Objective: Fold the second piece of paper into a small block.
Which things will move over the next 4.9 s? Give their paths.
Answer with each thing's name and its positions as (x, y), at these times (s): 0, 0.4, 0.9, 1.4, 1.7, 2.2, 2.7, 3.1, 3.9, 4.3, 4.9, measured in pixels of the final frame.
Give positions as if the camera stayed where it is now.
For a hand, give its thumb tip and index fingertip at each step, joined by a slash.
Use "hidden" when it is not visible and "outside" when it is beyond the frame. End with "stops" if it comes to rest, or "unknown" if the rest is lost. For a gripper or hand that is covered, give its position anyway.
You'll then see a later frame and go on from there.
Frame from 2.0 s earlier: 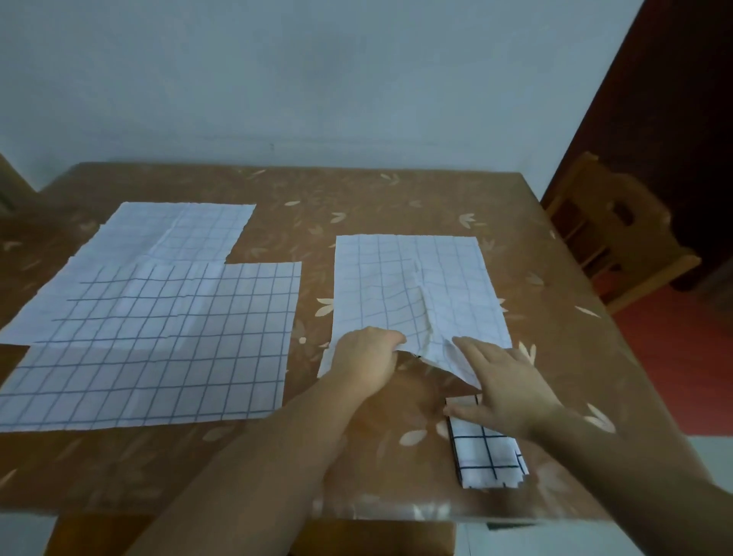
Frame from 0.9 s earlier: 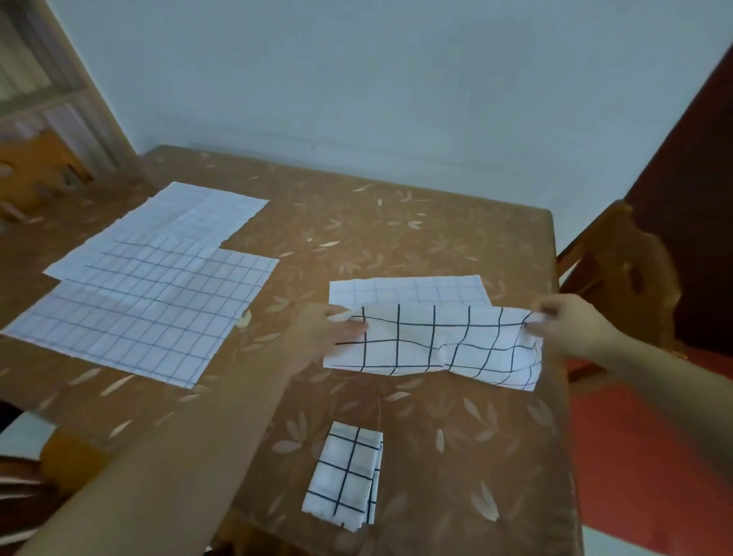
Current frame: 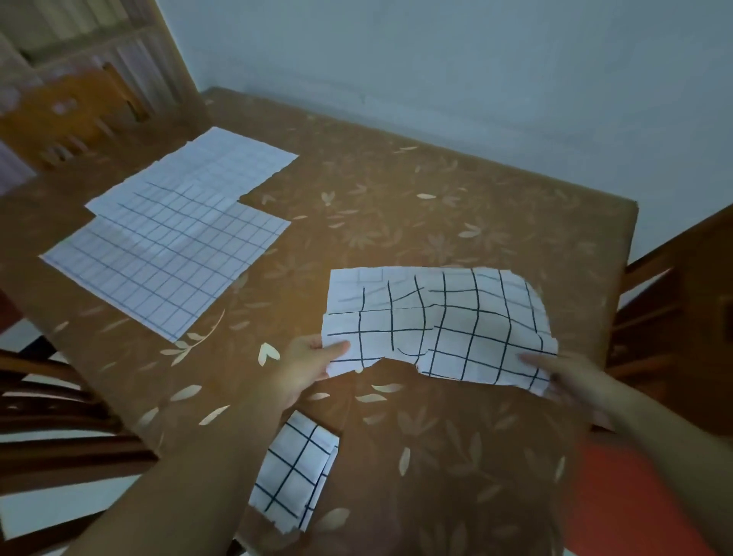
white sheet with black grid: (438, 326) (433, 344) (432, 351) (425, 350) (425, 350) (427, 347) (426, 347) (428, 349) (420, 435) (433, 430) (448, 456)
left hand: (349, 343)/(350, 345) (332, 354)/(333, 355) (332, 349)/(322, 366) (425, 378)/(421, 343) (414, 381)/(415, 342) (372, 367)/(364, 330) (406, 370)/(402, 333) (398, 372)/(420, 347) (447, 484)/(454, 492) (441, 497)/(452, 492) outside/(421, 542)
right hand: (511, 349)/(525, 348) (524, 374)/(525, 374) (521, 369)/(530, 392) (522, 358)/(546, 359) (410, 382)/(419, 345) (470, 388)/(481, 348) (471, 389)/(482, 349) (486, 420)/(488, 412) (443, 485)/(435, 506) (485, 510)/(475, 462) (540, 456)/(537, 449)

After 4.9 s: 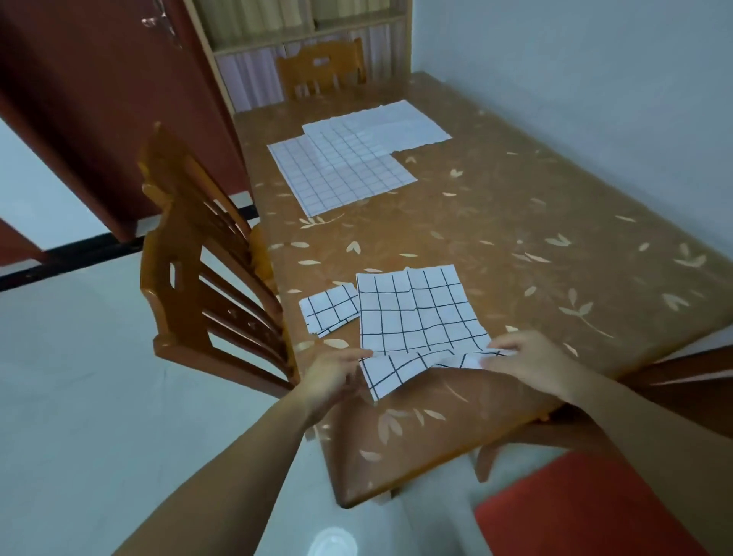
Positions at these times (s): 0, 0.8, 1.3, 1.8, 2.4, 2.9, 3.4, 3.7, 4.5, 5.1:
white sheet with black grid: (418, 324) (464, 334) (459, 333) (462, 327) (455, 329) (457, 328) (442, 309) (468, 280) (455, 343) (457, 320)
left hand: (355, 378)/(376, 361) (416, 340)/(405, 350) (406, 338)/(389, 344) (436, 356)/(441, 322) (420, 340)/(424, 314) (406, 358)/(428, 345) (470, 336)/(453, 341) (448, 260)/(450, 263) (409, 362)/(416, 351) (415, 322)/(420, 345)
right hand: (479, 361)/(481, 359) (504, 327)/(503, 325) (498, 315)/(498, 320) (418, 342)/(423, 317) (493, 364)/(505, 340) (514, 392)/(509, 381) (485, 326)/(492, 332) (528, 237)/(521, 232) (485, 369)/(493, 341) (503, 346)/(496, 346)

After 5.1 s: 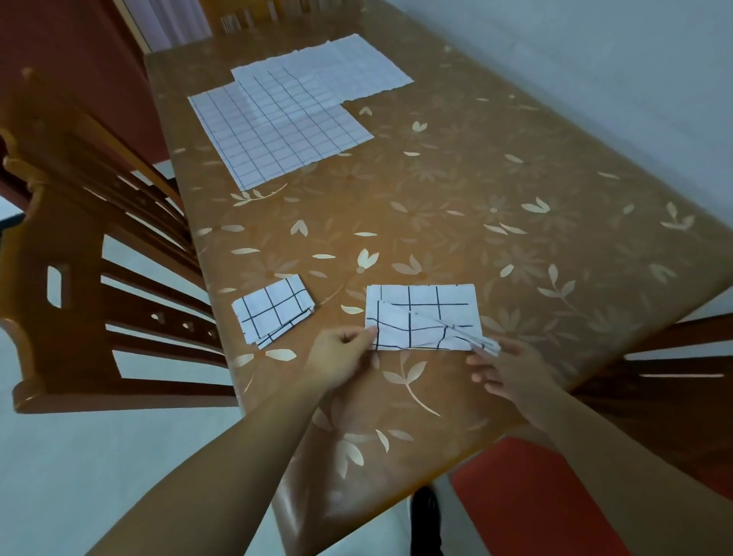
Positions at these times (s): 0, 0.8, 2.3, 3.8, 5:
white sheet with black grid: (424, 319) (429, 318) (415, 317) (397, 328) (388, 331)
left hand: (374, 326)/(380, 354) (379, 329)/(386, 305) (385, 344)/(391, 325) (371, 342)/(365, 351) (389, 341)/(380, 300)
right hand: (478, 346)/(470, 345) (406, 328)/(407, 302) (439, 335)/(438, 342) (425, 324)/(427, 329) (398, 334)/(402, 302)

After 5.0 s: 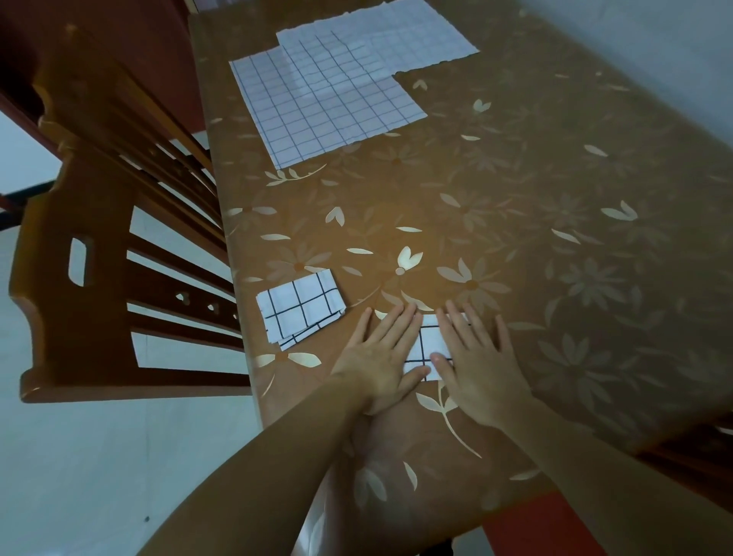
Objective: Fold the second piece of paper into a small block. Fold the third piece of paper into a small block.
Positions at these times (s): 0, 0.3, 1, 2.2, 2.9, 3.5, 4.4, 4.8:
white sheet with black grid: (426, 347) (439, 346) (433, 332) outside (157, 132) (263, 209) (265, 218) (265, 218)
left hand: (427, 361)/(420, 310) (423, 364)/(411, 308) (422, 355)/(401, 286) outside (130, 126)/(140, 119) (248, 194)/(269, 190) (226, 89)/(241, 89) (236, 42)/(254, 36)
right hand: (437, 352)/(444, 313) (468, 360)/(482, 333) (461, 343)/(454, 333) outside (160, 170)/(160, 157) (255, 233)/(259, 229) (252, 125)/(256, 130) (243, 74)/(271, 72)

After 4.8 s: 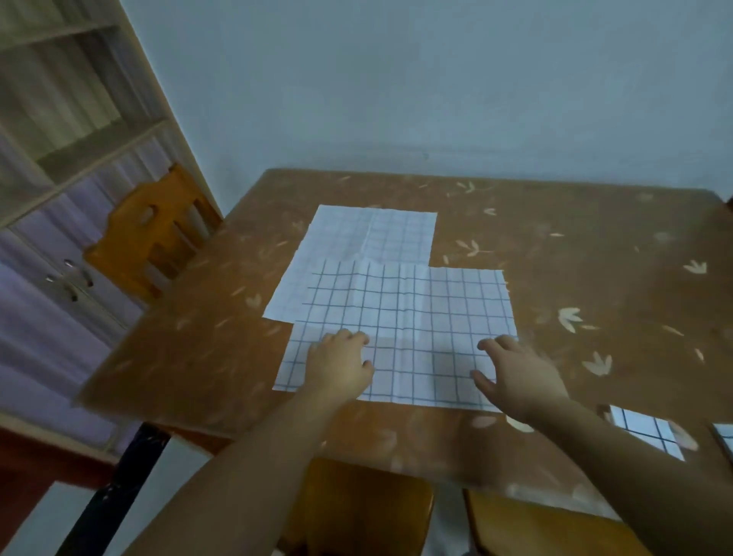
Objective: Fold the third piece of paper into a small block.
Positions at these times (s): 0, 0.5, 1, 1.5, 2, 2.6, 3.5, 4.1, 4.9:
white sheet with gray grid: (401, 330) (408, 335) (406, 332) (405, 373) (427, 324) (431, 334) (492, 271) (467, 349) (473, 369)
left hand: (369, 352)/(366, 331) (379, 380)/(347, 347) (401, 417)/(399, 356) (371, 313)/(403, 303) (402, 272)/(415, 261) (409, 265)/(367, 272) (423, 288)/(437, 281) (425, 407)/(436, 397) (408, 414)/(412, 416)
right hand: (471, 366)/(478, 340) (427, 386)/(466, 355) (427, 366)/(427, 380) (446, 343)/(451, 325) (458, 305)/(464, 282) (434, 266)/(438, 278) (544, 294)/(539, 276) (502, 439)/(500, 385) (478, 418)/(488, 438)

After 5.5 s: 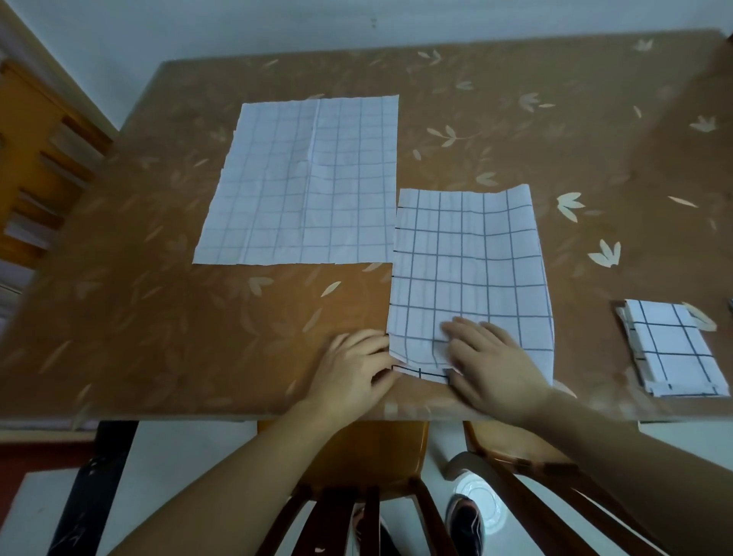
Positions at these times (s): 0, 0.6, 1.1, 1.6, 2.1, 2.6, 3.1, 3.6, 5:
left hand: (398, 370)/(404, 360) (397, 361)/(406, 329) (528, 362)/(526, 325) (532, 364)/(531, 325) (529, 363)/(530, 325) (526, 351)/(522, 326) (499, 315)/(507, 295) (494, 302)/(491, 264) (484, 304)/(481, 265)
right hand: (451, 376)/(452, 360) (439, 375)/(429, 330) (547, 320)/(541, 283) (519, 280)/(527, 245) (515, 215)/(532, 190) (513, 318)/(512, 277) (534, 364)/(525, 325) (505, 276)/(521, 242) (496, 225)/(510, 198)

